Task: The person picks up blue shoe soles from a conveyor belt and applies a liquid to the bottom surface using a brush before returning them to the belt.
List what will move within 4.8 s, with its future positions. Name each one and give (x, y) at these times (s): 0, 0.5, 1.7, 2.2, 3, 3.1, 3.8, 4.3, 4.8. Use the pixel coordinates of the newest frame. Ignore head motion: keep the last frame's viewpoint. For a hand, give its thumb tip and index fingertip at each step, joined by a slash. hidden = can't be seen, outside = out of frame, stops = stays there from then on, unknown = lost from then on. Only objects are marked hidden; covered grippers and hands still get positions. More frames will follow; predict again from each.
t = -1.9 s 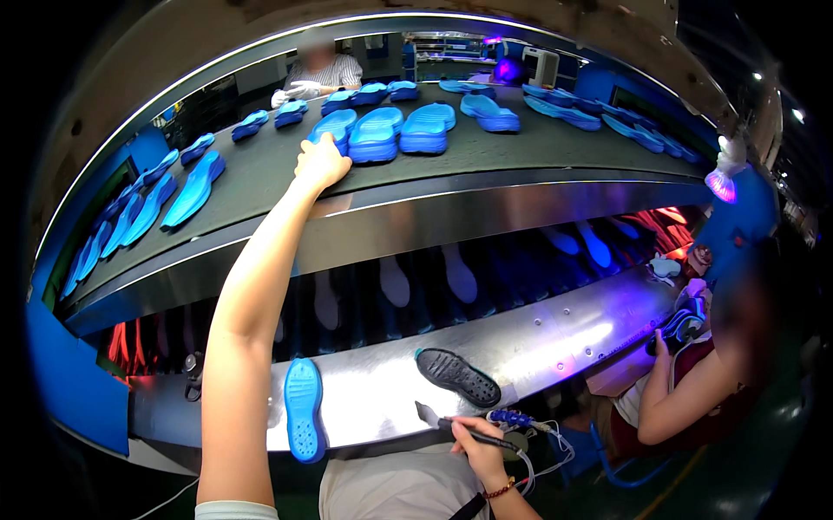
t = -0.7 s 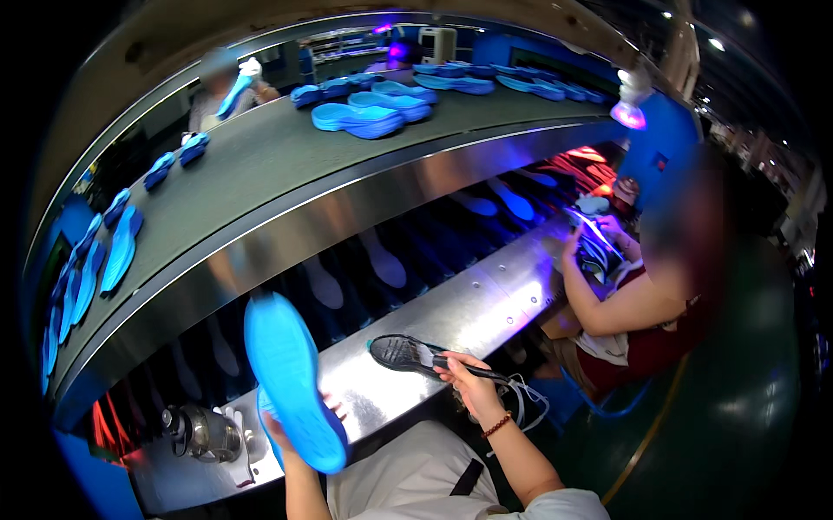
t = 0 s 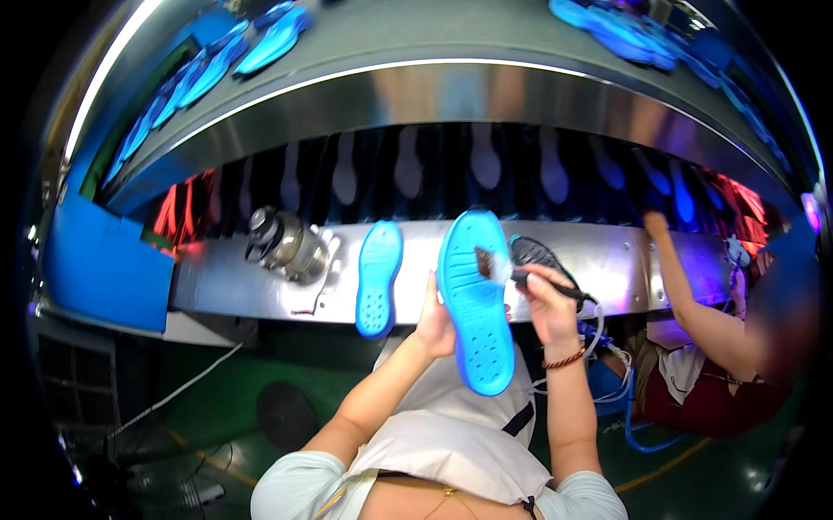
blue shoe sole: (476, 302) (457, 286) (424, 268) (401, 250) (412, 243) (407, 235) (435, 217) (518, 205) (525, 279)
black-handled brush with tube: (531, 278) (480, 306) (518, 334) (521, 353) (522, 321) (518, 310) (512, 323) (536, 352) (534, 355)
left hand: (426, 270)/(498, 282) (417, 267)/(470, 264) (362, 263)/(452, 244) (328, 254)/(421, 218) (337, 244)/(429, 216) (336, 240)/(423, 210) (385, 259)/(451, 231) (447, 249)/(483, 231) (487, 275)/(505, 278)
right hand: (532, 282)/(525, 268) (465, 299)/(466, 285) (505, 344)/(495, 327) (510, 359)/(501, 346) (507, 325)/(504, 310) (506, 317)/(502, 302) (496, 322)/(491, 309) (523, 358)/(514, 338) (524, 359)/(512, 348)

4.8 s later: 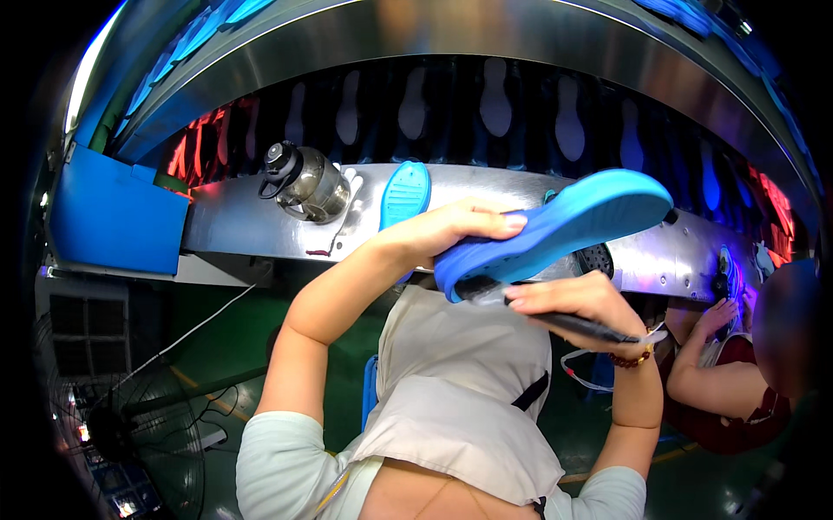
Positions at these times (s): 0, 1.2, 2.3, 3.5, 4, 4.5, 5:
blue shoe sole: (553, 231) (475, 223) (454, 193) (526, 163) (533, 275) (501, 262) (519, 233)
black-handled brush with tube: (553, 316) (558, 270) (566, 324) (547, 338) (570, 327) (595, 301) (554, 253)
left hand: (512, 221)/(531, 227) (424, 169)/(502, 176) (380, 148)/(472, 138) (456, 164)/(506, 165) (508, 244)/(523, 256) (472, 236)/(490, 241) (494, 228)/(511, 217)
right hand: (541, 319)/(531, 305) (547, 275)/(546, 253) (543, 324)/(538, 302) (527, 341)/(519, 324) (555, 336)/(544, 324) (580, 310)/(572, 298) (526, 253)/(523, 259)

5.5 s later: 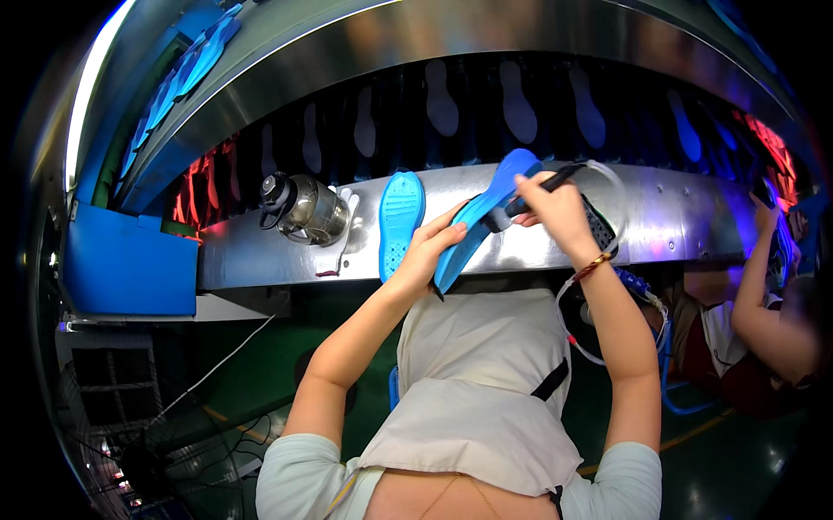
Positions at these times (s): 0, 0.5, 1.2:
blue shoe sole: (482, 214) (474, 190) (269, 12)
black-handled brush with tube: (531, 196) (544, 276) (584, 249)
left hand: (463, 228)/(472, 207) (416, 206)/(440, 182) (388, 236)/(371, 227)
right hand: (517, 183)/(518, 202) (545, 258)/(531, 259) (602, 253)/(590, 237)

